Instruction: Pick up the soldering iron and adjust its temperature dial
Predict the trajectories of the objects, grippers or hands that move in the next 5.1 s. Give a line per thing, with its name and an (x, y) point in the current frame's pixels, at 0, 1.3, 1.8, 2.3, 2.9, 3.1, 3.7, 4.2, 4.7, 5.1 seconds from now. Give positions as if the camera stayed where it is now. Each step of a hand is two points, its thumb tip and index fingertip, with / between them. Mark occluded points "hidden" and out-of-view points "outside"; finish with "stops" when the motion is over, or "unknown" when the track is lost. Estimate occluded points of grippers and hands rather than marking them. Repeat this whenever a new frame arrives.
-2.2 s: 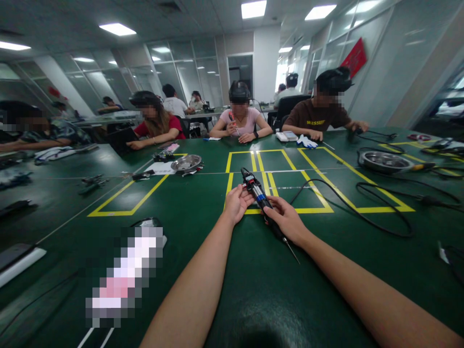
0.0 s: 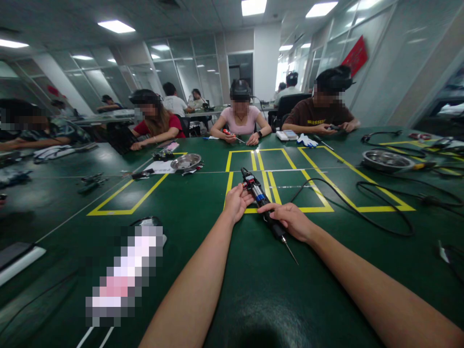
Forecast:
black corded soldering iron with blue band: (264, 203) (264, 203) (264, 203) (263, 202) (262, 203) (262, 201) (277, 193) (333, 185) (332, 185) (328, 185)
right hand: (272, 215)/(286, 227) (274, 212)/(281, 229) (275, 207)/(280, 225) (258, 217)/(266, 200) (260, 224)/(268, 218) (260, 220)/(266, 213) (270, 209)/(278, 211) (329, 186)/(330, 182) (329, 187)/(331, 185) (317, 187)/(319, 187)

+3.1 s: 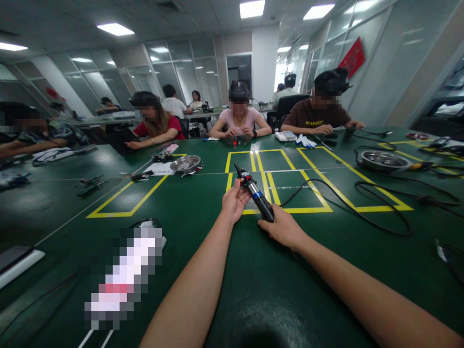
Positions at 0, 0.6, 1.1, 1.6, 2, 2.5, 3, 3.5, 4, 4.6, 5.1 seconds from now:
black corded soldering iron with blue band: (261, 202) (276, 195) (331, 186) (330, 186) (326, 186) (284, 190) (263, 200) stops
left hand: (239, 180)/(244, 182) (245, 183)/(249, 183) (246, 185)/(250, 186) (246, 186)/(250, 186) (249, 190)/(250, 187) (241, 181)/(247, 188) stops
right hand: (260, 222)/(265, 214) (269, 211)/(277, 212) (327, 187)/(328, 183) (327, 188)/(329, 186) (315, 188)/(318, 188) (276, 205)/(280, 206) (269, 218)/(273, 211) (270, 218)/(275, 217) stops

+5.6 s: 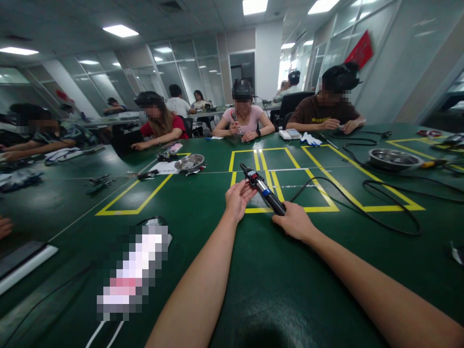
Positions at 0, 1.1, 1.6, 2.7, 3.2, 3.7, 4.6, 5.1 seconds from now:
black corded soldering iron with blue band: (270, 197) (270, 197) (269, 198) (268, 198) (268, 199) (266, 202) (282, 189) (343, 185)
left hand: (246, 181)/(245, 183) (246, 181)/(246, 182) (245, 181)/(251, 180) (242, 179)/(247, 177) (243, 178)/(249, 177) (244, 179)/(250, 178) (257, 186)/(260, 183) (255, 185)/(259, 184)
right hand: (275, 216)/(279, 214) (276, 217)/(279, 215) (273, 219)/(276, 214) (269, 216)/(276, 209) (266, 217)/(274, 214) (262, 219)/(269, 212) (278, 200)/(285, 204) (339, 185)/(331, 177)

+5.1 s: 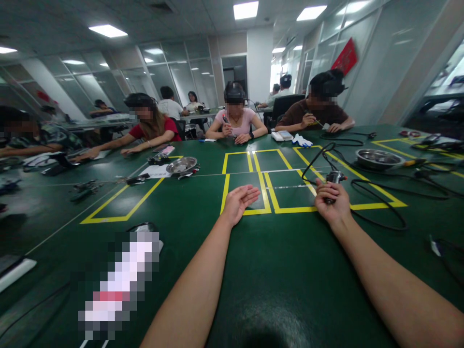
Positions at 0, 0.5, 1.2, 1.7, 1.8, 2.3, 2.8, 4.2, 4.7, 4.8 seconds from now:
black corded soldering iron with blue band: (332, 185) (329, 185) (288, 183) (260, 200) stops
left hand: (247, 188)/(252, 187) (248, 188)/(252, 187) (247, 187)/(252, 187) (231, 180)/(241, 183) (233, 181)/(241, 183) (241, 185)/(238, 188) stops
right hand: (328, 185)/(321, 178) (327, 184)/(329, 187) (280, 198)/(284, 192) (267, 217)/(281, 185) (268, 217)/(283, 185) (270, 217)/(277, 185) (268, 216)/(280, 185) (268, 215)/(281, 187) stops

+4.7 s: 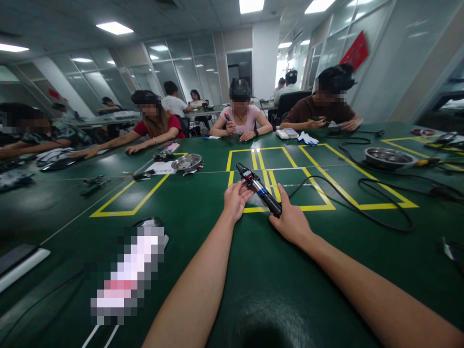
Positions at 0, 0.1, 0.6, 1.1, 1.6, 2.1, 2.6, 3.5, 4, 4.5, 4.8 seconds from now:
black corded soldering iron with blue band: (266, 197) (266, 197) (266, 198) (266, 197) (281, 184) (338, 181) (336, 183) (271, 192) stops
left hand: (243, 181)/(242, 184) (243, 181)/(242, 184) (243, 181)/(242, 184) (242, 180)/(244, 179) (248, 181)/(252, 181) (249, 184)/(252, 183) (248, 183)/(252, 183) (240, 177)/(247, 180) stops
right hand: (273, 213)/(282, 185) (274, 214)/(282, 186) (273, 214)/(282, 187) (273, 215)/(279, 187) (277, 201)/(280, 194) (329, 185)/(334, 183) (330, 184)/(324, 179) (278, 210)/(283, 193) stops

